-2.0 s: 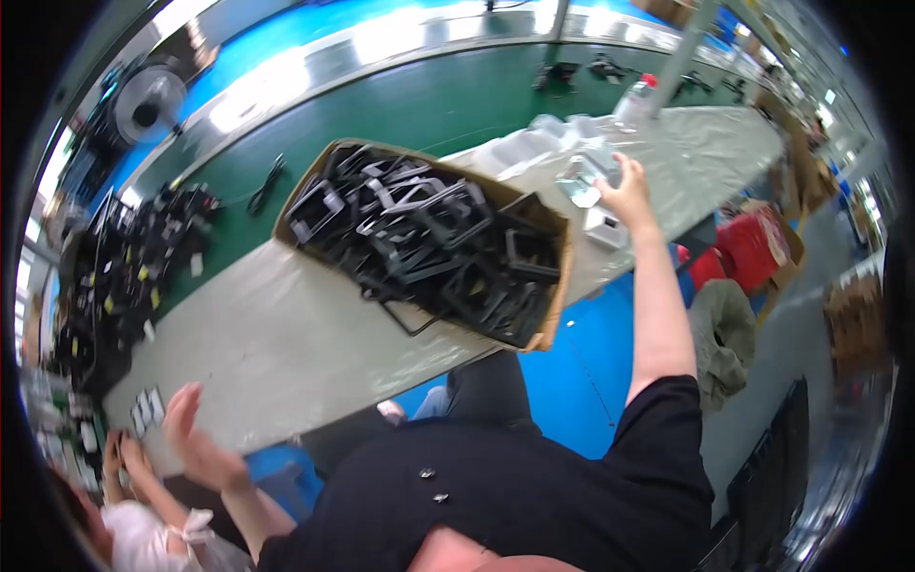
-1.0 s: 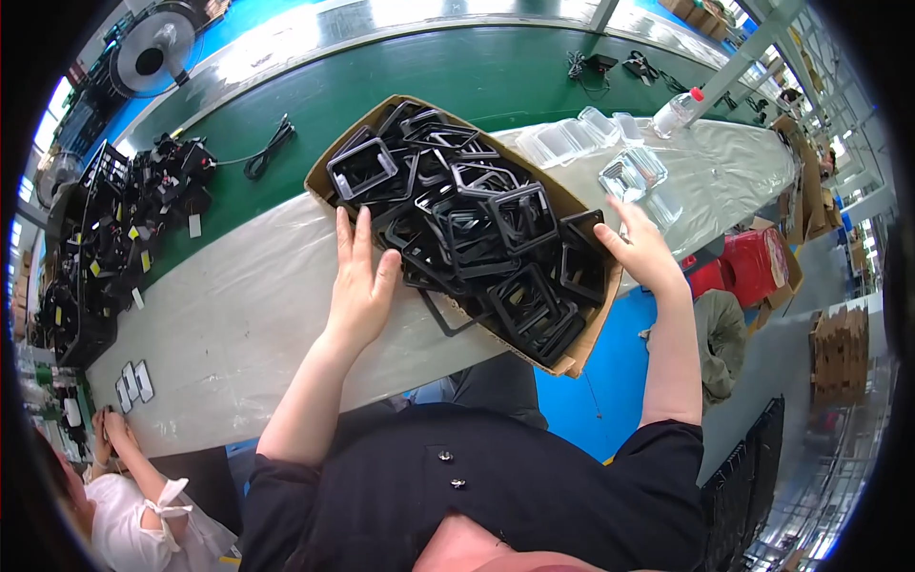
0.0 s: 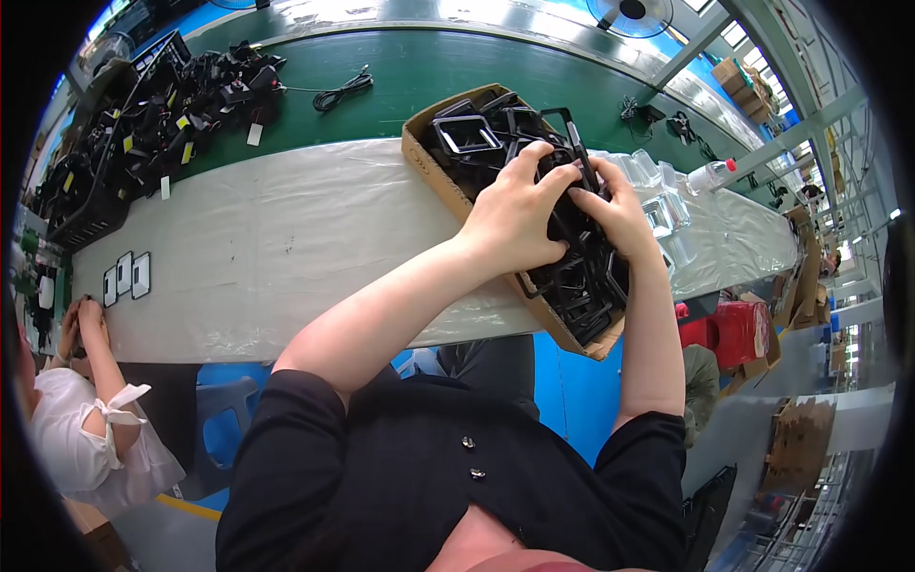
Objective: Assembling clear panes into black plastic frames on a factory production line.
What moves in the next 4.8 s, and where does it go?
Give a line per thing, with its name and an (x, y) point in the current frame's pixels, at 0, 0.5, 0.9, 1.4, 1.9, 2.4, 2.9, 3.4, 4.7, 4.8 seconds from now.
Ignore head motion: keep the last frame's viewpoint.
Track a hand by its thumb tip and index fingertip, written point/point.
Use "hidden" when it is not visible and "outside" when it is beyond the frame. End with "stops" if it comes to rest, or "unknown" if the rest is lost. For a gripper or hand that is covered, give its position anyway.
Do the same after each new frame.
cardboard box of black frames: (522, 214) (522, 214) (522, 214) (522, 214) (522, 214) (522, 214) (522, 214) (522, 214) (540, 210) (540, 209)
bunch of black plastic frames: (560, 186) (358, 230) (370, 245) stops
small bunch of black plastic frames: hidden hidden (484, 135) (487, 145) (501, 111) (349, 210) (374, 191) stops
left hand: (555, 241)/(572, 173) (347, 297)/(331, 232) (337, 308)/(307, 245) (318, 297)/(295, 257) (321, 295)/(301, 258) (304, 296)/(275, 253) (382, 348)/(378, 302) (407, 328)/(413, 289) (391, 313)/(397, 281) (388, 311)/(395, 280)
right hand: (572, 193)/(575, 167) (347, 251)/(361, 206) (504, 195)/(495, 112) (491, 192)/(491, 142) (523, 143)/(502, 103) (376, 267)/(347, 195) (542, 251)/(510, 175) (556, 189)/(552, 133) (549, 319)/(565, 306) (542, 318)/(553, 315)

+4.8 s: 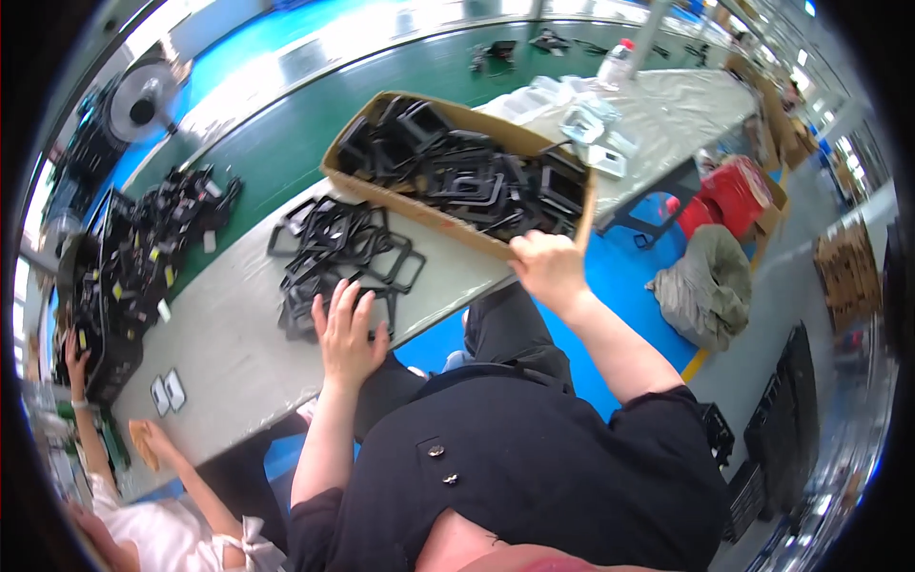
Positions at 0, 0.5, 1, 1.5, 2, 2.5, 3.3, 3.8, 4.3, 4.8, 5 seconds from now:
cardboard box of black frames: (465, 174) (511, 162) (717, 161) (684, 139) stops
bunch of black plastic frames: (343, 279) (343, 279) (343, 279) (343, 279) (343, 279) (358, 269) (435, 223) stops
small bunch of black plastic frames: (326, 232) (326, 232) (326, 232) (326, 232) (326, 232) (344, 216) (428, 160) stops
black plastic frame: hidden hidden hidden hidden hidden hidden (375, 200) (365, 212) (368, 213) (316, 271) (294, 308)
clear plastic pane: hidden hidden hidden hidden hidden hidden (532, 110) (522, 109) (502, 140) (329, 266) (312, 302)
left hand: (379, 323)/(369, 293) (371, 326)/(366, 300) (364, 329)/(360, 304) (384, 332)/(352, 289) (336, 297)/(301, 267) (328, 253)/(313, 238) (387, 216)/(361, 232) (344, 226)/(332, 206) (372, 240)/(357, 208) (325, 306)/(299, 268) (347, 340)/(268, 280)
right hand: (515, 264)/(521, 256) (588, 273)/(604, 267) (721, 227)/(731, 226) (674, 168)/(684, 166) (543, 165)/(550, 119) (365, 292)/(331, 248) (516, 128)/(522, 106) (521, 113)/(517, 104) (498, 128)/(495, 127) (334, 251)/(330, 254) (320, 292)/(310, 285)

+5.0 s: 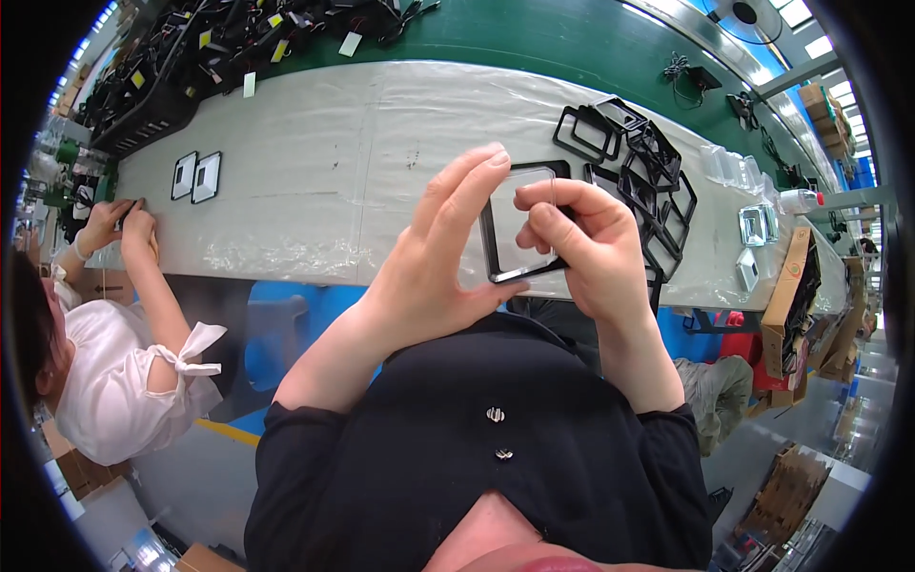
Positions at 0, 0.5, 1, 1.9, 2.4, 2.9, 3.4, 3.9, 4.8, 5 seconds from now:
black plastic frame: (526, 220) (520, 266) (517, 269) (437, 235) (421, 247) (324, 170) stops
clear plastic pane: (529, 219) (524, 277) (520, 269) (437, 236) (422, 247) (324, 170) stops
black plastic frame: (634, 298) (634, 298) (634, 298) (634, 298) (634, 298) (634, 298) (638, 297) (640, 288) (650, 249) (654, 250)
clear plastic pane: hidden hidden hidden hidden hidden (714, 159) (713, 160) (735, 234) (664, 255) (670, 259)
left hand: (503, 273)/(496, 149) (509, 331)/(482, 194) (515, 339)/(480, 193) (438, 272)/(431, 221) (426, 293)/(411, 233) (320, 181)/(310, 145) (607, 335)/(630, 302) (611, 314)/(615, 295) (629, 275)/(654, 222) (636, 280)/(669, 219)
right hand: (538, 212)/(522, 190) (538, 258)/(548, 169) (535, 256)/(550, 175) (441, 280)/(453, 228) (619, 247)/(627, 206) (708, 276)/(720, 262) (703, 162)/(712, 156) (733, 209)/(727, 199) (665, 254)/(666, 243) (674, 258)/(675, 247)

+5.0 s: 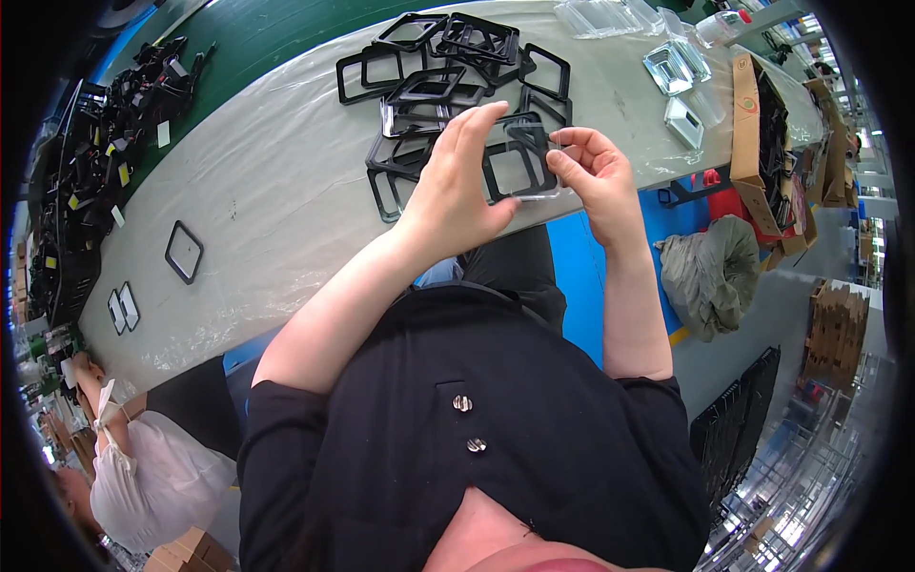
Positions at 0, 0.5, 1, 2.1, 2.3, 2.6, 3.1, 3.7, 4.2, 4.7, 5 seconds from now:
black plastic frame: (183, 252) (183, 252) (183, 252) (183, 252) (183, 252) (192, 228) (185, 232) (178, 237) stops
clear plastic pane: (183, 252) (183, 252) (183, 252) (183, 252) (183, 252) (192, 228) (185, 232) (178, 237) stops
black plastic frame: (512, 157) (468, 234) (387, 274) (267, 261) (229, 207) (206, 206) stops
clear plastic pane: (529, 160) (456, 235) (367, 283) (265, 262) (229, 207) (206, 206) stops
black plastic frame: hidden hidden hidden hidden (421, 192) (421, 192) (421, 192) (421, 192) (367, 204) (293, 210) (289, 260)
clear plastic pane: hidden hidden hidden hidden hidden hidden hidden (590, 19) (594, 19) (419, 92) (315, 218)
left hand: (510, 201)/(506, 112) (470, 296)/(407, 152) (424, 326)/(292, 213) (307, 280)/(230, 222) (255, 226)/(212, 187) (238, 233)/(200, 192) (229, 234)/(198, 190) (386, 252)/(377, 205) (364, 248)/(350, 217) (313, 255)/(256, 203) (283, 302)/(237, 206)
right hand: (550, 152)/(552, 137) (499, 215)/(528, 142) (430, 245)/(455, 159) (324, 267)/(317, 214) (459, 166)/(453, 122) (640, 161)/(631, 128) (667, 92)/(680, 81) (585, 29)/(597, 13) (602, 20)/(594, 2) (446, 70)/(436, 64) (310, 189)/(317, 190)

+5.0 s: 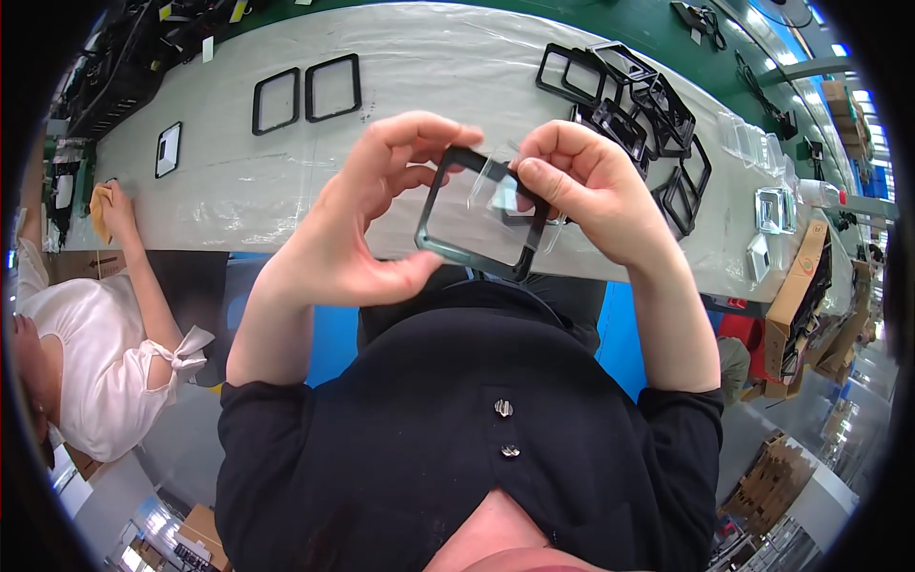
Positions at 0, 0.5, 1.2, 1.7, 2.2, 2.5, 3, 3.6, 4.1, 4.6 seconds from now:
black plastic frame: (483, 214) (459, 212) (473, 266) (437, 202) (454, 139) (371, 73) (385, 63) stops
clear plastic pane: (515, 186) (487, 211) (475, 265) (438, 201) (454, 139) (370, 73) (385, 63) stops
black plastic frame: (612, 128) (612, 128) (612, 128) (612, 128) (612, 128) (612, 128) (612, 128) (614, 127) (561, 137) (502, 189)
clear plastic pane: hidden hidden hidden hidden hidden (746, 138) (728, 134) (680, 181) (597, 143) (507, 180)
left hand: (426, 247)/(450, 118) (474, 276)/(408, 124) (480, 328)/(409, 173) (449, 238)/(410, 137) (449, 173)/(452, 123) (360, 101)/(372, 58) (598, 191)/(578, 127) (585, 145)/(580, 132) (567, 179)/(537, 157) (517, 243)/(488, 208)
right hand: (526, 155)/(521, 158) (495, 204)/(505, 146) (477, 258)/(491, 170) (448, 252)/(454, 201) (512, 236)/(521, 191) (718, 208)/(729, 190) (729, 149)/(736, 134) (699, 182)/(702, 172) (640, 157)/(624, 147) (528, 178)/(522, 116)

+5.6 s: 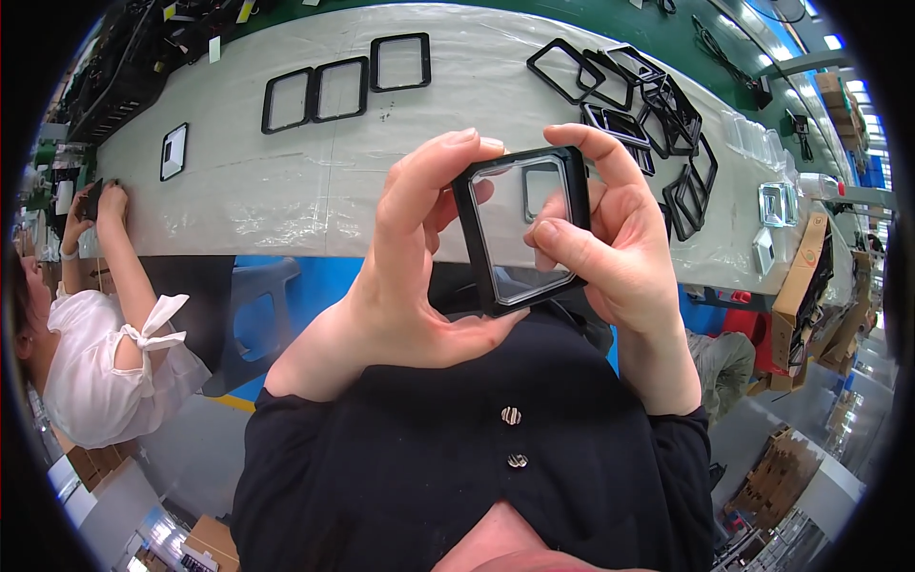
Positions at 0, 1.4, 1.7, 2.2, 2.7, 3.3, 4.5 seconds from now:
black plastic frame: (287, 100) (287, 100) (287, 100) (287, 100) (268, 81) (263, 59) (263, 59)
clear plastic pane: (287, 100) (287, 100) (287, 100) (287, 100) (268, 81) (263, 59) (263, 59)
black plastic frame: (523, 229) (444, 195) (441, 186) (465, 133) (427, 44) (403, 32) (403, 32)
clear plastic pane: (523, 229) (442, 194) (438, 184) (464, 133) (426, 44) (403, 32) (403, 32)
black plastic frame: hidden hidden hidden hidden hidden (656, 93) (580, 173)
left hand: (510, 311)/(454, 118) (441, 238)/(415, 140) (437, 233)/(411, 137) (357, 162)/(326, 105) (332, 117)/(312, 74) (375, 85)/(379, 42) (544, 229)/(571, 92)
right hand: (539, 230)/(545, 131) (460, 200)/(481, 144) (452, 249)/(452, 195) (458, 184)/(477, 124) (393, 82)/(438, 40) (649, 99)/(659, 82) (608, 177)/(621, 126)

